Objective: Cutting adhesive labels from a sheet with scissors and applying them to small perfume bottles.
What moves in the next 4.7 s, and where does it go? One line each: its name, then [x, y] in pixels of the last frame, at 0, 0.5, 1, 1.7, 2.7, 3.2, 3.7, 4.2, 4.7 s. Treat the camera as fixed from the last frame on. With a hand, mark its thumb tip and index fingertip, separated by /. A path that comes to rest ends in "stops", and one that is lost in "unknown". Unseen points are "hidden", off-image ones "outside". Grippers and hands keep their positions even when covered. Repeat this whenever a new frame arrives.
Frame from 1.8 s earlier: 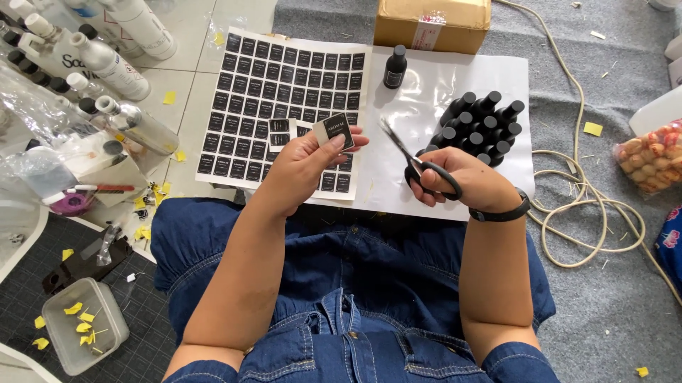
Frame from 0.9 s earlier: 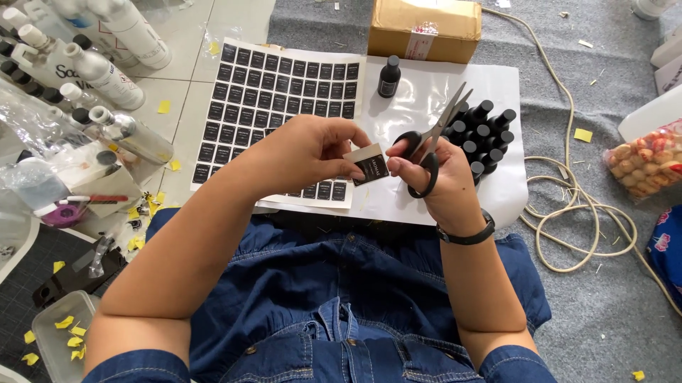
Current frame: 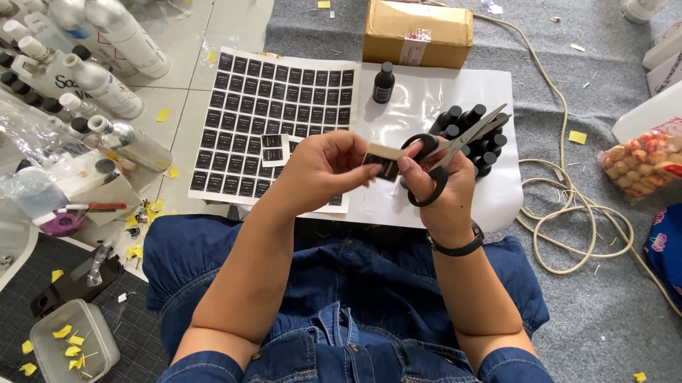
black-handled scissors: [444, 156] [441, 157] [425, 152] [357, 186] [361, 186] stops
small black label piece: [383, 162] [383, 147] [371, 137] [334, 137] [345, 141] stops
left hand: [376, 172]/[371, 166] [377, 167]/[373, 165] [366, 146]/[364, 151] [337, 150]/[325, 165] [346, 149]/[338, 173] stops
right hand: [401, 161]/[410, 156] [396, 160]/[402, 156] [400, 153]/[391, 156] [335, 208]/[335, 196] [343, 210]/[340, 202] [346, 209]/[340, 199] [346, 208]/[341, 198] [344, 207]/[340, 199] [343, 208]/[342, 203]

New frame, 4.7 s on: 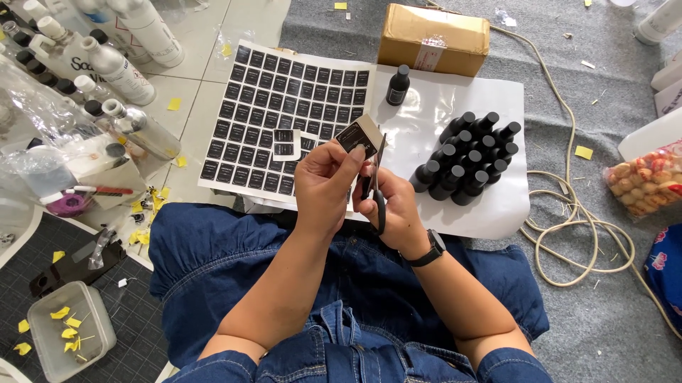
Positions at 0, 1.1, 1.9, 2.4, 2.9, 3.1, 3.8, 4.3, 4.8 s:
left hand: [368, 149]/[358, 171] [356, 149]/[343, 167] [353, 148]/[342, 164] [353, 147]/[340, 162] [352, 147]/[341, 163] [352, 148]/[340, 163] [351, 150]/[337, 165] [359, 156]/[342, 169] [358, 154]/[341, 167]
right hand: [357, 207]/[354, 202] [370, 209]/[373, 203] [371, 207]/[379, 206] stops

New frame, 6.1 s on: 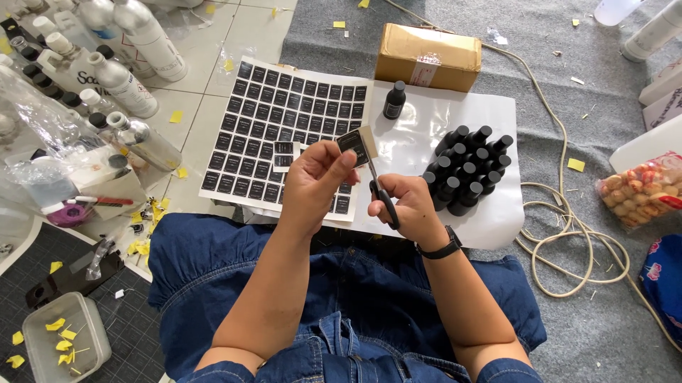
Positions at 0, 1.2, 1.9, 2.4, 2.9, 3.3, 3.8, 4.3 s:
small black label piece: [356, 147] [355, 160] [355, 160] [354, 159] [353, 160] [353, 160] [359, 165] [358, 165]
right hand: [364, 209]/[383, 214] [360, 213]/[364, 212] [356, 215]/[365, 210] [356, 213]/[367, 212] [355, 213]/[371, 211] [355, 211]/[372, 212] [360, 213]/[368, 209] [358, 210]/[368, 207]

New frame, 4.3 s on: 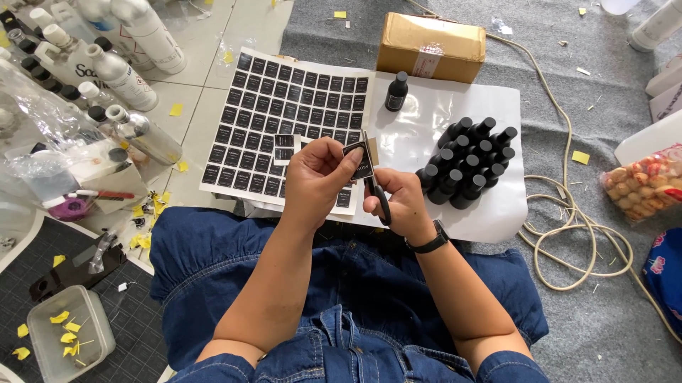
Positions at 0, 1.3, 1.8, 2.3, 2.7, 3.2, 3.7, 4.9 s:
left hand: [359, 153]/[348, 165] [348, 148]/[349, 148] [350, 155]/[344, 158] [354, 158]/[349, 161] [353, 158]/[348, 162] [355, 160]/[346, 168] stops
right hand: [359, 205]/[369, 202] [360, 206]/[373, 205] [368, 213]/[377, 206] [372, 213]/[378, 207] [371, 216]/[377, 207] [371, 217]/[371, 204] [365, 215]/[371, 201] [376, 217]/[386, 208]

